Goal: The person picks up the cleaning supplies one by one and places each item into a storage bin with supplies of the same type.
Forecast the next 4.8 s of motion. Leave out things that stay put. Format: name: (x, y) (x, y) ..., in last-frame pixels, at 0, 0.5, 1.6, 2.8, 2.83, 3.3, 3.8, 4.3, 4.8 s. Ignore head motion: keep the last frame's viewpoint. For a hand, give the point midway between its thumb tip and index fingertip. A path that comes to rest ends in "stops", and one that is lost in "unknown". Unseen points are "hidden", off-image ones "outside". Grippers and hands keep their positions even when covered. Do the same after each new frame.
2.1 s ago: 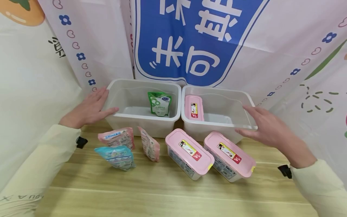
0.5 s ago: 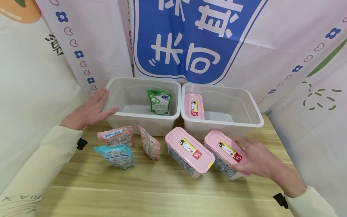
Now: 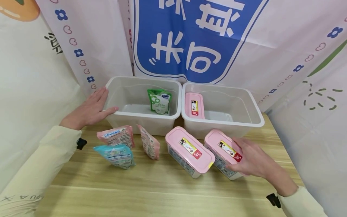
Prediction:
white tub with pink lid: (228, 154) (228, 154) (231, 155) (240, 146) (241, 146) (247, 136) (247, 123) (242, 111) (236, 102)
right hand: (222, 154) (222, 155) (226, 153) (236, 142) (236, 142) (241, 132) (241, 118) (237, 104) (231, 97)

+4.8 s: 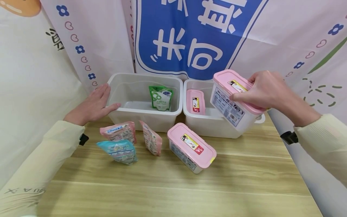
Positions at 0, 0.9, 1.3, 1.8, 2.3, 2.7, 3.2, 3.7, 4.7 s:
white tub with pink lid: (238, 99) (233, 90) (229, 89) (226, 91) (223, 94) (223, 96) (220, 99) (219, 100) (217, 103)
right hand: (233, 94) (227, 84) (223, 81) (219, 84) (218, 90) (217, 93) (215, 97) (213, 100) (211, 103)

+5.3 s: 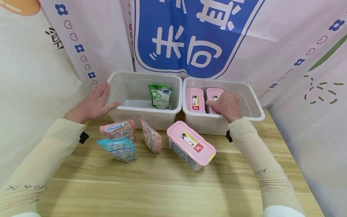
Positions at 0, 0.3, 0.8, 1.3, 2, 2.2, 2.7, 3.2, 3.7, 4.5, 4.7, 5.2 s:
right hand: (209, 103) (209, 104) (209, 104) (209, 103) (209, 104) (209, 104) (214, 105) (212, 107) (207, 114) (192, 131) (186, 127) (186, 142)

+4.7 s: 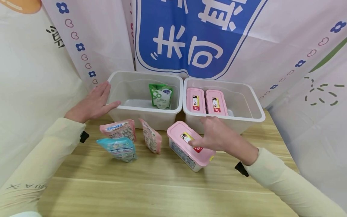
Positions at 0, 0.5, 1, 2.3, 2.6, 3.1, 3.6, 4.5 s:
white tub with pink lid: (191, 146) (191, 146) (190, 146) (197, 149) (202, 148) (208, 144) (215, 137) (231, 118)
right hand: (187, 127) (186, 142) (184, 146) (191, 147) (195, 146) (200, 142) (208, 134) (221, 111)

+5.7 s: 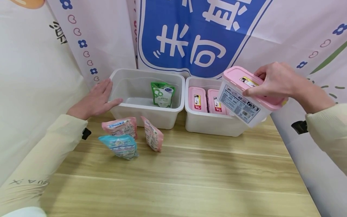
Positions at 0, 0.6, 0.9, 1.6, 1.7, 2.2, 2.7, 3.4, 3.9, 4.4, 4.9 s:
white tub with pink lid: (252, 96) (256, 87) (255, 86) (250, 92) (249, 93) (246, 96) (243, 99) (240, 102) (238, 104) stops
right hand: (243, 86) (250, 77) (248, 79) (243, 85) (242, 87) (238, 91) (235, 97) (231, 102) (229, 102) (227, 101) (228, 106)

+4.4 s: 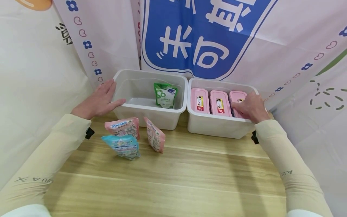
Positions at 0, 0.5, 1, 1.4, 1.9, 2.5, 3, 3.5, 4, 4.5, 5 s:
right hand: (230, 102) (231, 107) (231, 109) (231, 109) (231, 110) (239, 108) (240, 100) (244, 101) (248, 106) stops

